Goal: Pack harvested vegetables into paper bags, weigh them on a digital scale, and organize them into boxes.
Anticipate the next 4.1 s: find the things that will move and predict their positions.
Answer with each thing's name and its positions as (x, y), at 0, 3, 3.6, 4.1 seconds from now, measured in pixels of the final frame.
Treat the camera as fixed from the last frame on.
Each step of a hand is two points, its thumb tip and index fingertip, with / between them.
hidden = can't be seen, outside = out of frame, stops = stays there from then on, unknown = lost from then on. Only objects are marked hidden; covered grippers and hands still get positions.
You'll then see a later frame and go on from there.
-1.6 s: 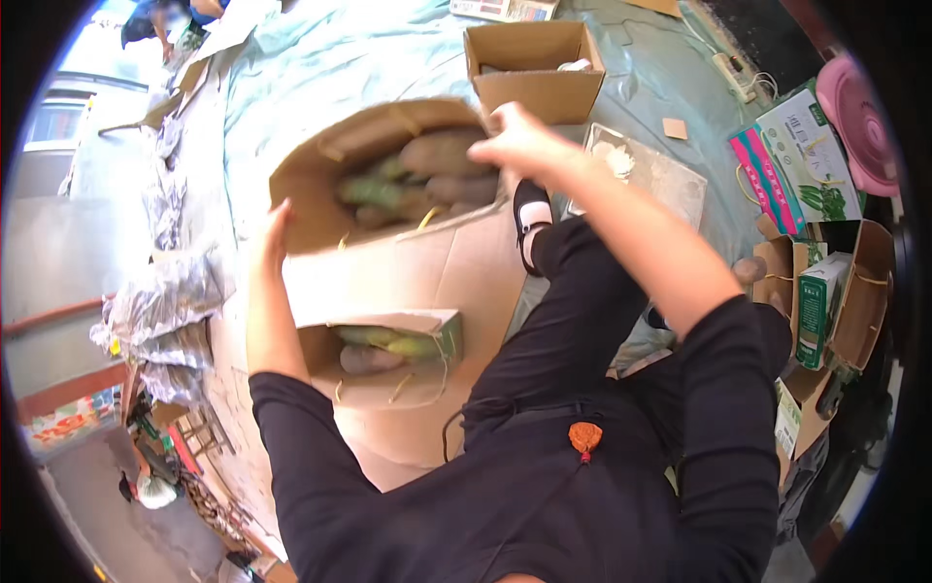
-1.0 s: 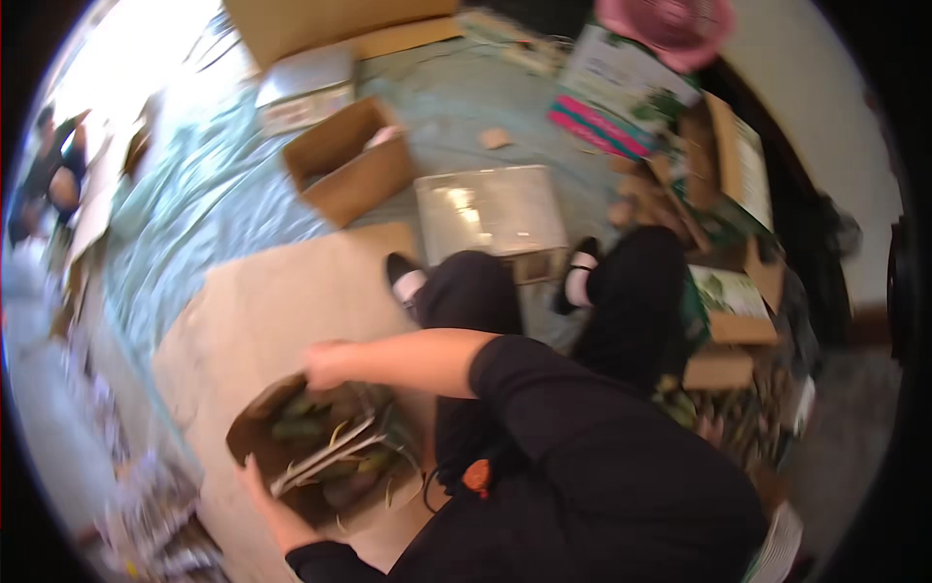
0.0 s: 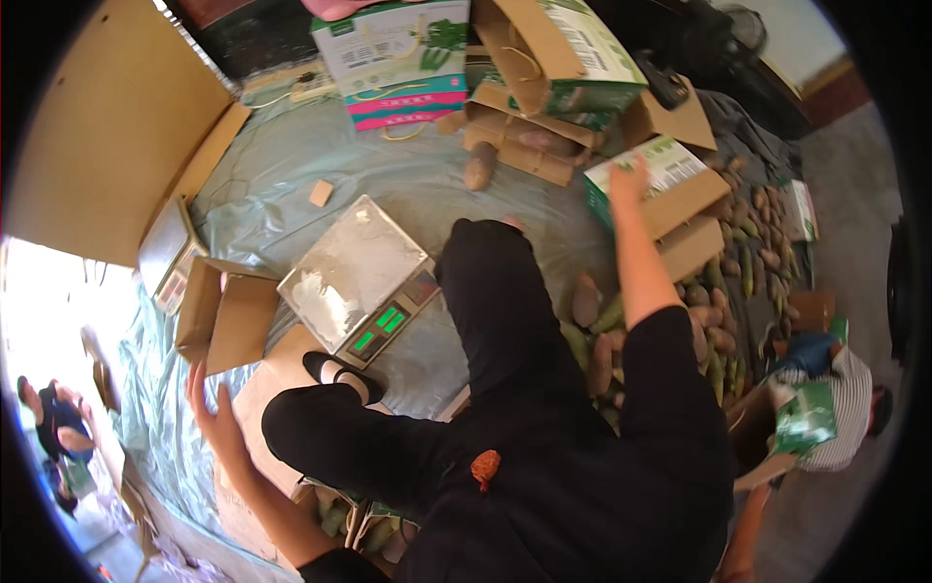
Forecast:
green cardboard gift bag with rope handles: (658, 201) (321, 252) stops
right hand: (610, 162)/(633, 153) (451, 172)/(432, 158) (585, 332)/(584, 326) (594, 315)/(614, 299)

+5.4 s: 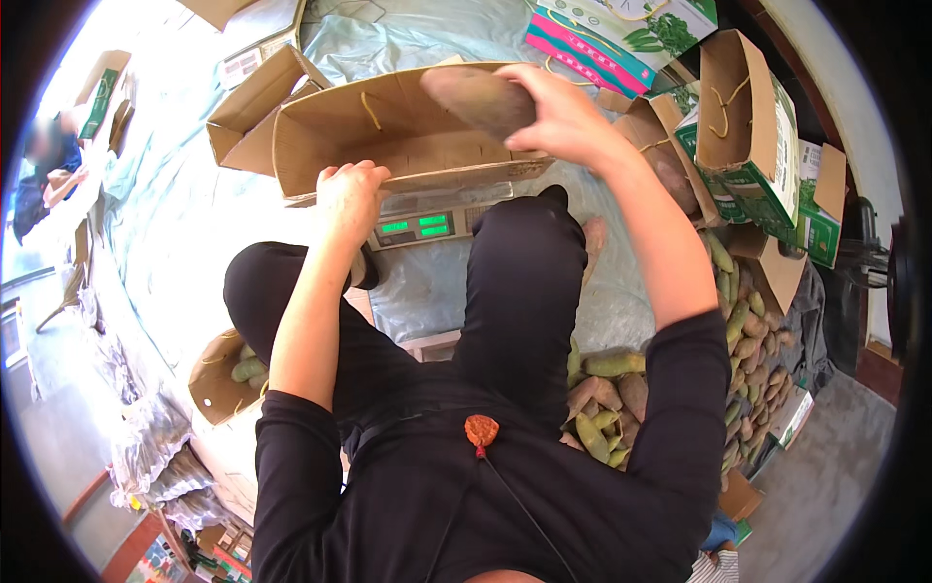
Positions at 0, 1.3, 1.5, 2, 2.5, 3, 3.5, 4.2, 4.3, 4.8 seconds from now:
purplish-brown radish: (481, 99) hidden hidden (470, 164) stops
long green radish: (574, 360) (564, 366) (564, 357) (604, 316) (627, 104) (412, 145) stops
purplish-brown radish: (580, 390) (580, 390) (580, 390) (580, 390) (580, 390) (580, 390) (580, 390) (568, 376) (570, 375) (599, 308)
right hand: (519, 137)/(507, 76) (560, 360)/(576, 340) (559, 360)/(575, 344) (609, 315)/(630, 297) (636, 125)/(674, 78) (406, 122)/(397, 91) (619, 268)/(624, 255) (555, 385)/(585, 380) (557, 388)/(585, 384) (589, 317)/(612, 302)

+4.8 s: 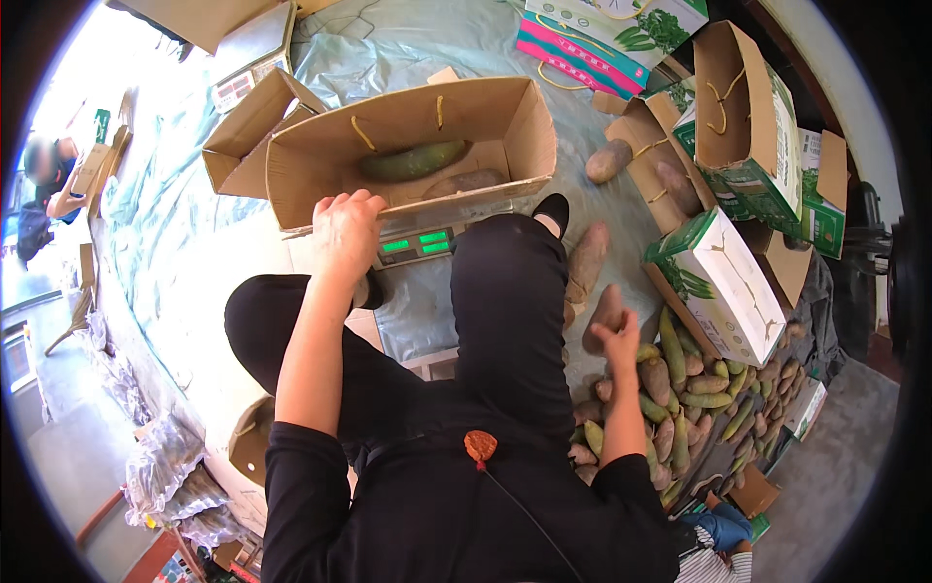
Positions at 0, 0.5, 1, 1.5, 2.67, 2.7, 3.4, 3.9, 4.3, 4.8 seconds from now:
purplish-brown radish: (604, 318) (506, 110) (480, 156) stops
green radish: (647, 353) (647, 353) (647, 353) (647, 353) (632, 315) (632, 310) (421, 93) hidden hidden hidden
stubby brown radish: hidden hidden hidden hidden hidden hidden hidden hidden (592, 349) (597, 317)
left hand: (380, 220)/(378, 210) (374, 222)/(381, 212) (372, 210)/(372, 195) (361, 216)/(364, 191) (312, 228)/(315, 231) (312, 228)/(316, 231) (313, 226)/(323, 225) (307, 221)/(320, 219) (314, 221)/(314, 219) (308, 220)/(304, 219)
right hand: (595, 328)/(618, 311) (518, 154)/(522, 83) (596, 187)/(605, 154) (608, 360)/(613, 361) (625, 324)/(642, 304) (628, 316)/(646, 296) (422, 109)/(419, 54) (507, 118)/(499, 86) (621, 281)/(626, 270) (595, 339)/(609, 334)

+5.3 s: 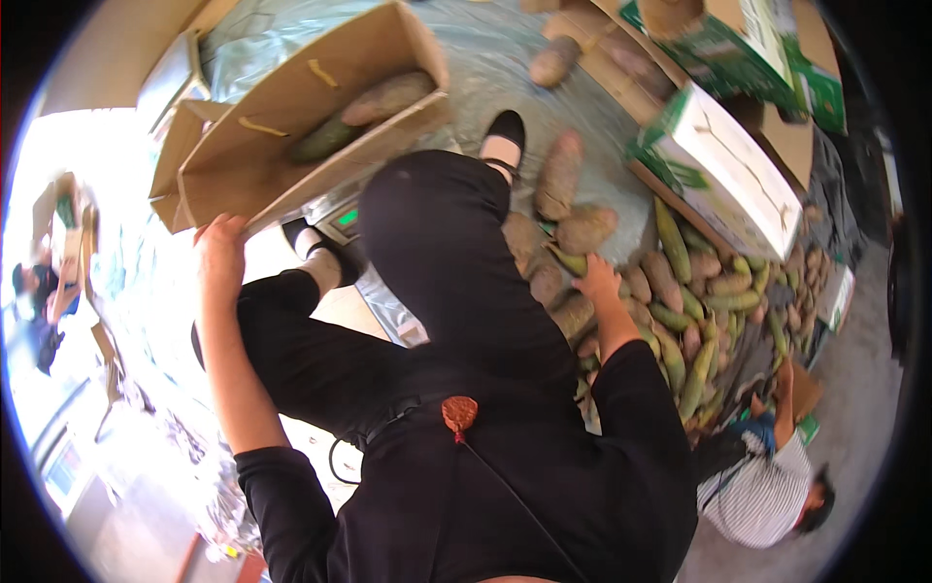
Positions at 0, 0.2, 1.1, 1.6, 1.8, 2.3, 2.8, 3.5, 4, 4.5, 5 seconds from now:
green cardboard gift bag with rope handles: (310, 122) (305, 124) (304, 129) (305, 133) (311, 128) (300, 132) (295, 133) (304, 133) (294, 146) (316, 140) (303, 153)
tapered light green radish: (572, 262) (560, 266) (579, 42) (302, 158) stops
thick yellowish-brown radish: (571, 315) (571, 315) (571, 315) (571, 315) (571, 315) (571, 315) (567, 303) (566, 96) (273, 119) (352, 134) (352, 134)
left hand: (238, 238)/(241, 229) (240, 239)/(243, 235) (247, 237)/(249, 234) (240, 233)/(244, 227) (242, 232)/(242, 225) (235, 237)/(234, 229) (241, 238)/(245, 235) (240, 236)/(254, 220) (240, 232)/(251, 220) (248, 224)/(254, 208) (247, 231)/(245, 210)
right hand: (577, 281)/(590, 259) (577, 284)/(587, 256) (589, 66)/(629, 17) (438, 64)/(445, 48) (584, 147)/(588, 134) (578, 300)/(598, 302) (560, 305)/(571, 310) (573, 135)/(614, 60) (319, 116)/(261, 83) (463, 76)/(451, 39) (579, 258)/(580, 247)

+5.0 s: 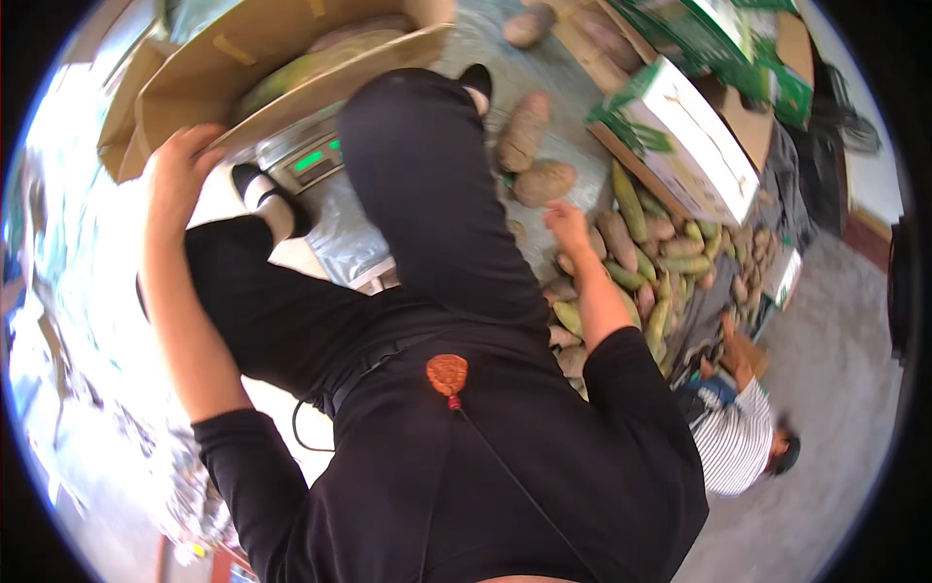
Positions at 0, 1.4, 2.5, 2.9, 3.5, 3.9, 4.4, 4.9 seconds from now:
green cardboard gift bag with rope handles: (291, 70) (310, 66) (282, 58) (287, 55) (295, 62) (295, 62) (287, 52) (300, 52)
small purplish-brown radish: hidden (618, 237) outside (213, 104) stops
left hand: (215, 152)/(215, 130) (214, 115)/(209, 112) (207, 128)/(204, 124) (211, 121)/(208, 116) (189, 123)/(186, 114) (182, 123)/(179, 113) (147, 136)/(135, 128) (194, 118)/(181, 143)
right hand: (545, 216)/(547, 206) (590, 249)/(591, 237) outside (263, 23)/outside outside outside outside outside

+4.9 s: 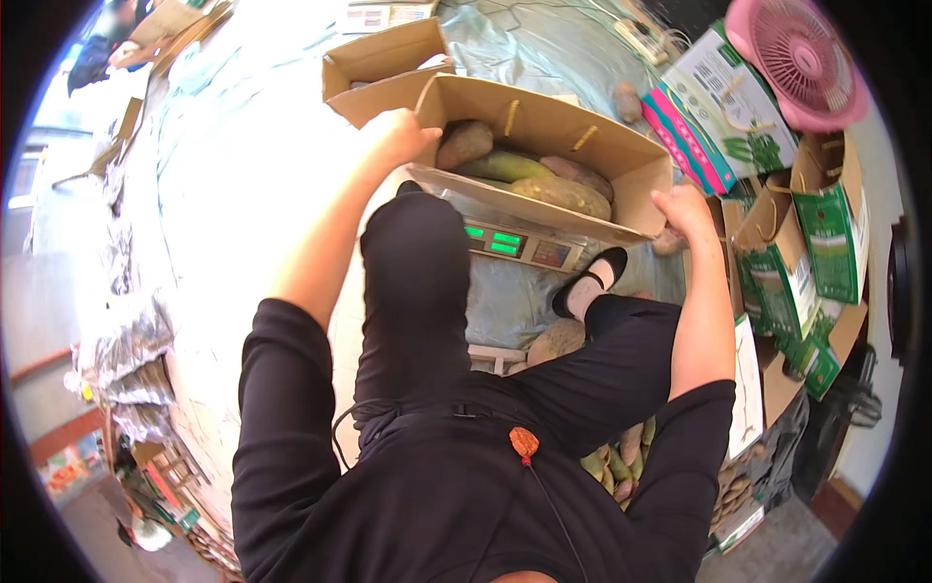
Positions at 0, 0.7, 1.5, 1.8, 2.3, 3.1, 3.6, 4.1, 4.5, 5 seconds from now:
green cardboard gift bag with rope handles: (539, 157) (383, 161) (285, 358) (286, 358) (286, 358) (286, 358) hidden hidden hidden hidden
green cardboard gift bag with rope handles: (830, 219) (830, 219) (830, 219) (830, 219) (830, 219) (830, 219) (830, 219) (836, 217) (849, 227) (864, 319)
left hand: (436, 129)/(406, 134) (276, 191)/(272, 195) (243, 392)/(238, 396) (223, 344)/(208, 340) (357, 248)/(339, 227) (341, 390)/(338, 376) (345, 342)/(339, 330) (415, 153)/(424, 128) (494, 192)/(504, 171) (495, 191)/(505, 168)
right hand: (654, 196)/(665, 211) (521, 121)/(546, 127) (329, 328)/(336, 318) (306, 220)/(317, 212) (703, 288)/(699, 287) (658, 329)/(658, 326) (789, 218)/(804, 221) (804, 190)/(809, 199) (859, 236)/(856, 243) unknown

